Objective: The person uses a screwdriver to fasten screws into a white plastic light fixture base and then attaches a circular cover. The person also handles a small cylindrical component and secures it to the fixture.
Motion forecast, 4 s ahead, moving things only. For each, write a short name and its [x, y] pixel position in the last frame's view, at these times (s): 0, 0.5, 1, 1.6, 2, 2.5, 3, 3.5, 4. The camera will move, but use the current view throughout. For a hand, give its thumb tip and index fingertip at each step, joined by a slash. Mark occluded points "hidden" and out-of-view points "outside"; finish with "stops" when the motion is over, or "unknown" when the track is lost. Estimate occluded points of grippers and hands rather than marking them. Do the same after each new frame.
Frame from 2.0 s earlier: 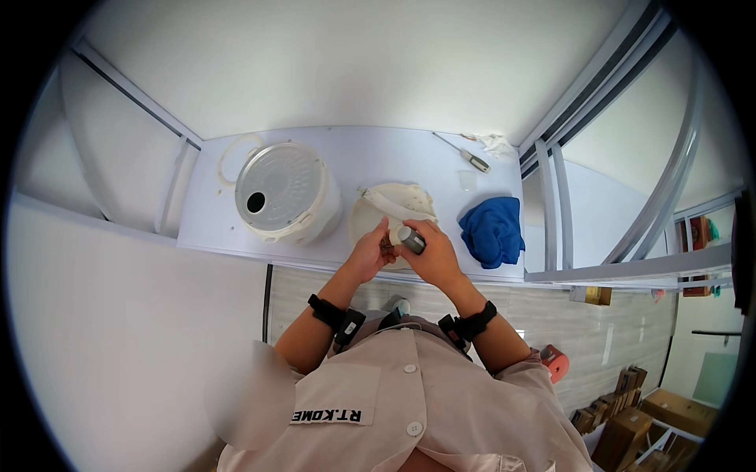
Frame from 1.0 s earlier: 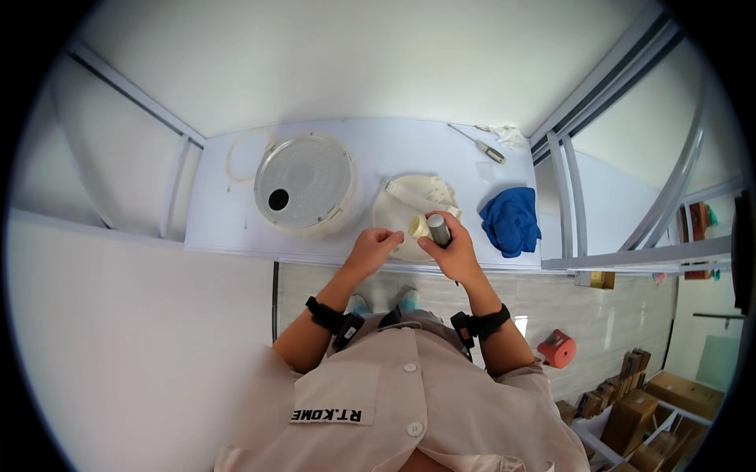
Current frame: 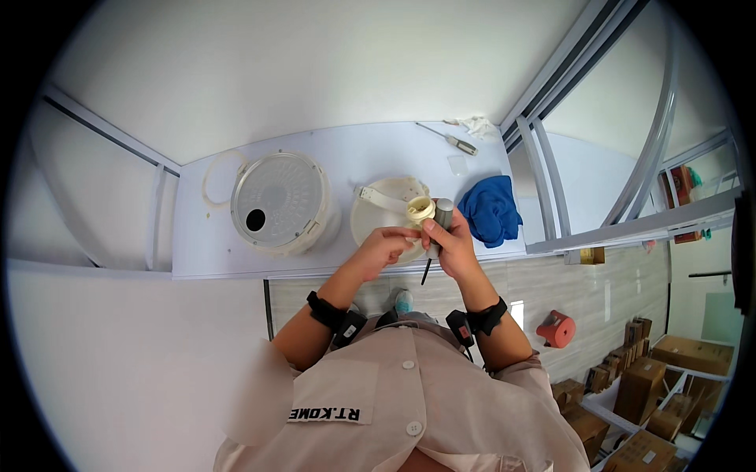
small cream cylindrical plastic cap: [421, 210] [417, 206] [458, 201] [473, 211] [465, 216] [464, 214] [454, 211] [447, 212] [444, 215]
large gray-handled screwdriver with dark shaft: [441, 224] [433, 221] [429, 228] [400, 222] stops
left hand: [409, 245]/[412, 244] [425, 253]/[424, 249] [418, 248]/[421, 248] [400, 246]/[389, 245] [394, 236]/[382, 233] [387, 238]/[377, 235] [389, 236]/[379, 232] [396, 236]/[382, 233] [396, 236]/[383, 233]
right hand: [423, 223]/[423, 205] [422, 220]/[424, 199] [470, 205]/[459, 187] [488, 205]/[470, 191] [482, 203]/[467, 200] [486, 204]/[465, 195] [472, 214]/[457, 191] [466, 215]/[450, 192] [449, 225]/[445, 201]

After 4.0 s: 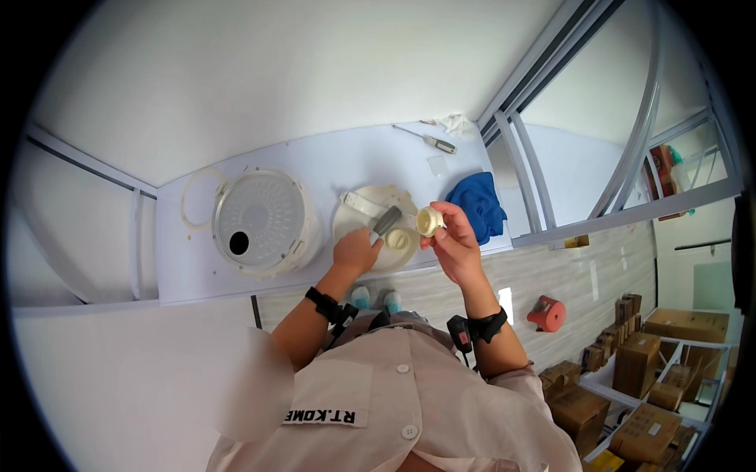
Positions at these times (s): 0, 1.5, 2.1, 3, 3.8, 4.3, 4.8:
small cream cylindrical plastic cap: [430, 221] [406, 243] [397, 236] stops
right hand: [436, 231]/[430, 207] [407, 253]/[408, 234] [400, 243]/[400, 226] [405, 245]/[404, 227] [402, 249]/[399, 235] stops

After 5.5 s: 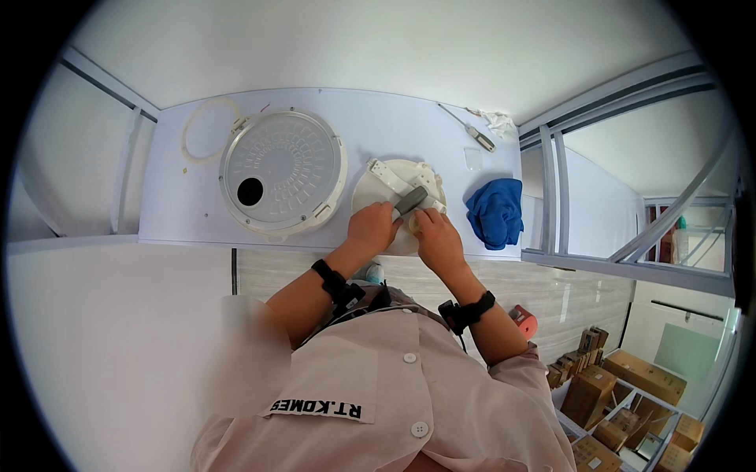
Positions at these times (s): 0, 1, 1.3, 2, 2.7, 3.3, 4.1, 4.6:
small cream cylindrical plastic cap: [413, 222] [439, 217] [442, 217] [420, 225] stops
right hand: [419, 234]/[416, 215] [444, 226]/[440, 203] [453, 225]/[444, 202] [419, 233]/[423, 216] [412, 230]/[420, 219] [411, 230]/[421, 221] [407, 222]/[423, 217] [419, 221]/[429, 216]

